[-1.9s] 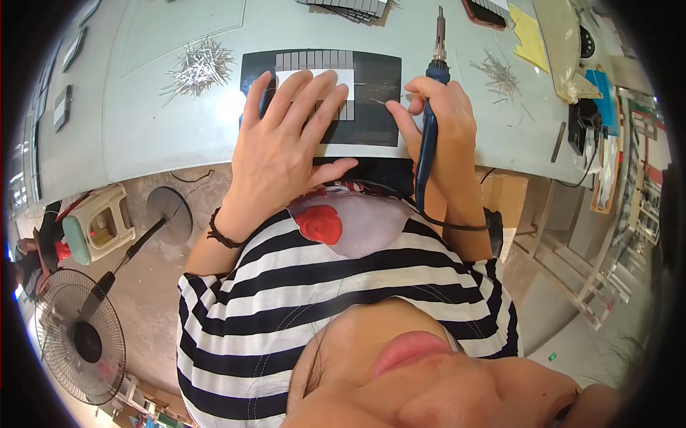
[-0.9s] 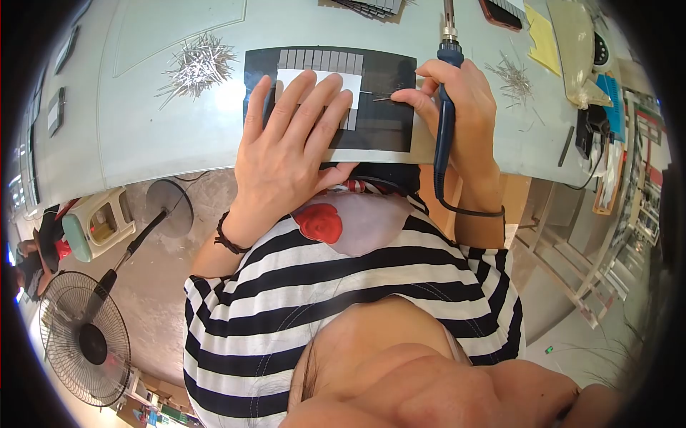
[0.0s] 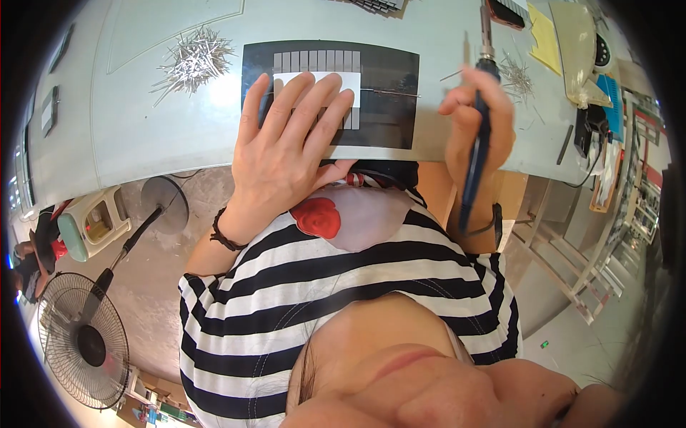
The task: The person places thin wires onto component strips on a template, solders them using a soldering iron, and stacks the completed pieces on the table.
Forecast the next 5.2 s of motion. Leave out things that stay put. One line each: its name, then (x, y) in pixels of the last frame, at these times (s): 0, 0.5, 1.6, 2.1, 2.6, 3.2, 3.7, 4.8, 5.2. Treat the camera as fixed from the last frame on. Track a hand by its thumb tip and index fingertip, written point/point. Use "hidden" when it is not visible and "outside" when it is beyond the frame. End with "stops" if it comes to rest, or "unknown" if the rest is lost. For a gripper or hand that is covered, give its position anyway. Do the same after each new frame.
blue soldering iron: (487, 81) (499, 116) (468, 118) (467, 117) (467, 112) (494, 107) (491, 113) (473, 112) (471, 103)
right hand: (423, 101)/(450, 73) (498, 113)/(517, 99) (461, 114)/(477, 114) (461, 111)/(476, 114) (464, 102)/(481, 108) (493, 100)/(503, 110) (498, 103)/(505, 110) (469, 102)/(484, 111) (462, 89)/(476, 102)

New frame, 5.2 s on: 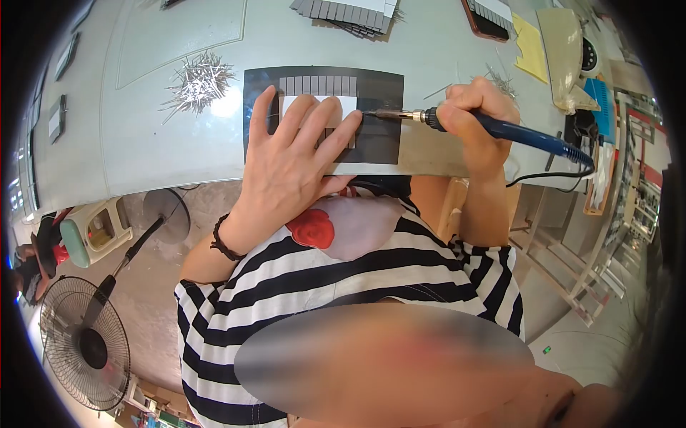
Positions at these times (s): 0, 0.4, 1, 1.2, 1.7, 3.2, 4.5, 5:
blue soldering iron: (448, 120) (460, 125) (482, 121) (489, 125) (470, 161) (534, 55) (477, 60) (406, 90)
left hand: (342, 175)/(358, 115) (341, 176)/(357, 115) (347, 175)/(346, 113) (295, 178)/(279, 129) (215, 136)/(207, 98) (204, 95)/(201, 88) (244, 126)/(254, 111) (257, 159)/(248, 117)
right hand: (439, 108)/(453, 119) (455, 116)/(466, 124) (477, 114)/(491, 115) (492, 122)/(505, 121) (476, 150)/(485, 158) (520, 54)/(529, 46) (482, 69)/(483, 52) (398, 104)/(422, 73)

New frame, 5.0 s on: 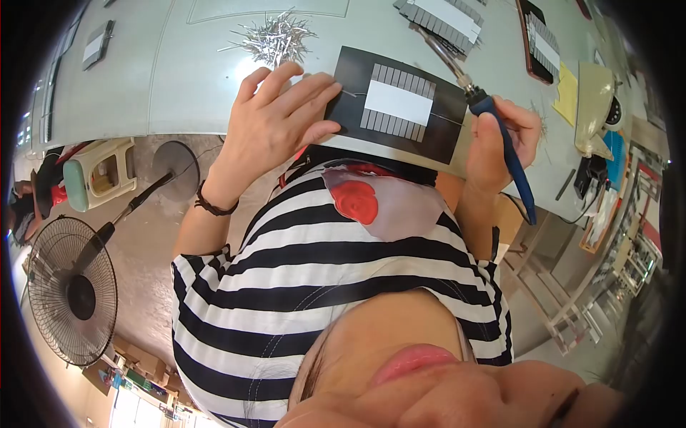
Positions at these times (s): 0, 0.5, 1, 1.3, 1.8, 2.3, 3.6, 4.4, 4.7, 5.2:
blue soldering iron: (486, 109) (471, 101) (448, 74) (460, 92) (443, 93) (435, 93) (435, 91) (432, 93) (433, 95) (431, 103)
left hand: (333, 127)/(336, 87) (349, 140)/(335, 91) (351, 134)/(337, 94) (354, 135)/(339, 93) (350, 130)/(335, 92) stops
right hand: (478, 118)/(500, 100) (477, 99)/(479, 88) (438, 72)/(454, 58) (457, 84)/(470, 86) (442, 82)/(459, 90) (434, 82)/(451, 90) (432, 81)/(449, 88) (429, 81)/(445, 89) (428, 83)/(444, 90) (424, 95)/(442, 98)

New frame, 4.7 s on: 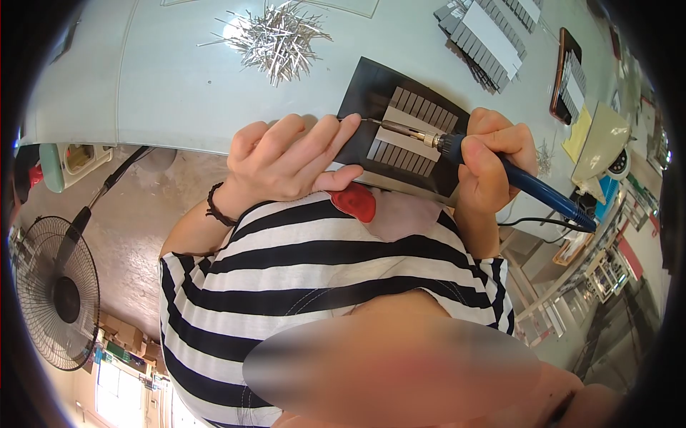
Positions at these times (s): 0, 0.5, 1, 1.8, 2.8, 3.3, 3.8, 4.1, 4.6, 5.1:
blue soldering iron: (465, 152) (461, 163) (464, 166) (459, 164) (471, 157) (467, 161) (466, 158) (465, 157) (463, 159) (470, 159)
right hand: (463, 136)/(478, 151) (455, 150)/(474, 161) (458, 152)/(473, 167) (455, 150)/(471, 164) (466, 138)/(483, 158) (464, 146)/(477, 163) (467, 141)/(479, 160) (465, 140)/(477, 158) (460, 142)/(476, 161) (469, 141)/(483, 158)

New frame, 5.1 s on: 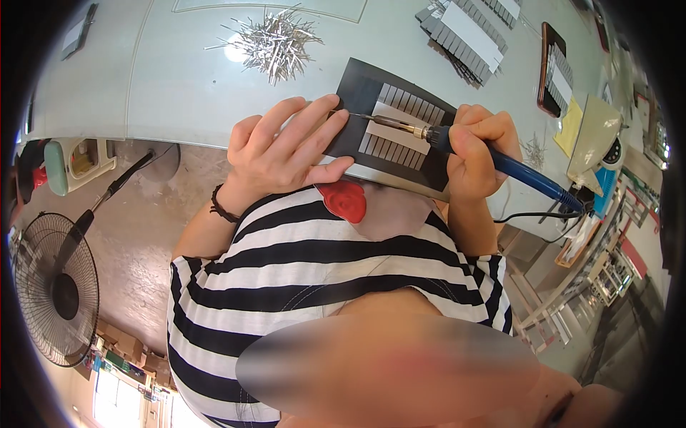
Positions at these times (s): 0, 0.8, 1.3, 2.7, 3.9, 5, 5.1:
blue soldering iron: (454, 142) (450, 141) (454, 146) (452, 143) (445, 151) (471, 145) (511, 128)
left hand: (351, 154)/(337, 110) (350, 151)/(337, 111) (351, 154)/(340, 112) (351, 153)/(340, 110) (348, 153)/(335, 109) (351, 152)/(318, 118) (352, 152)/(320, 119)
right hand: (452, 125)/(467, 141) (446, 127)/(464, 143) (452, 131)/(467, 146) (452, 127)/(465, 141) (438, 137)/(457, 151) (465, 136)/(486, 143) (507, 148)/(530, 140)

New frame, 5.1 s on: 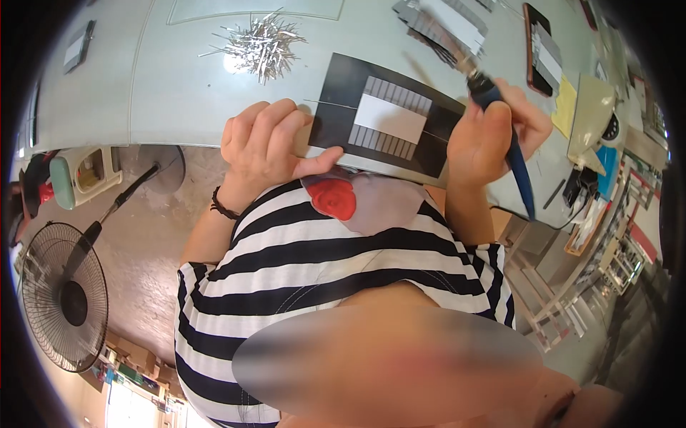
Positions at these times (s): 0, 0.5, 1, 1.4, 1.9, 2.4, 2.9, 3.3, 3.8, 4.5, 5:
blue soldering iron: (489, 100) (537, 193) (525, 184) (526, 186) (532, 190) (532, 186) (536, 186) (535, 137) (511, 135) (496, 139) (528, 179)
gray component strip with white band: (390, 118) (391, 121) (387, 129) (382, 162) (522, 11) outside (523, 9) hidden hidden hidden hidden
gray component strip with white band: (451, 20) (451, 20) (451, 20) (451, 20) (451, 20) (451, 20) (451, 20) (452, 29) (436, 80) (412, 123) (413, 124)
thin silver wire: (436, 137) (446, 147) (442, 153) (435, 189) (494, 90) (525, 22) (547, 37) hidden hidden hidden hidden
thin silver wire: hidden (487, 127) (487, 127) (487, 127) (487, 127) (487, 127) (487, 127) (487, 127) (479, 134) (455, 138) (467, 146)
thin silver wire: (329, 104) (332, 104) (328, 117) (367, 55) outside outside hidden hidden hidden hidden hidden
left hand: (338, 143)/(305, 114) (382, 180)/(408, 143) (376, 165)/(405, 146) (375, 179)/(396, 166) (511, 11)/(538, 13) outside (480, 10)/outside (439, 59)/(469, 40) (433, 103)/(466, 101) (408, 188)/(426, 148) (405, 182)/(432, 145)
right hand: (487, 120)/(512, 110) (517, 202)/(529, 181) (510, 190)/(516, 172) (511, 192)/(517, 175) (519, 200)/(523, 180) (517, 194)/(523, 182) (522, 201)/(522, 181) (496, 139)/(520, 136) (479, 137)/(492, 134) (461, 142)/(475, 136) (536, 212)/(542, 172)

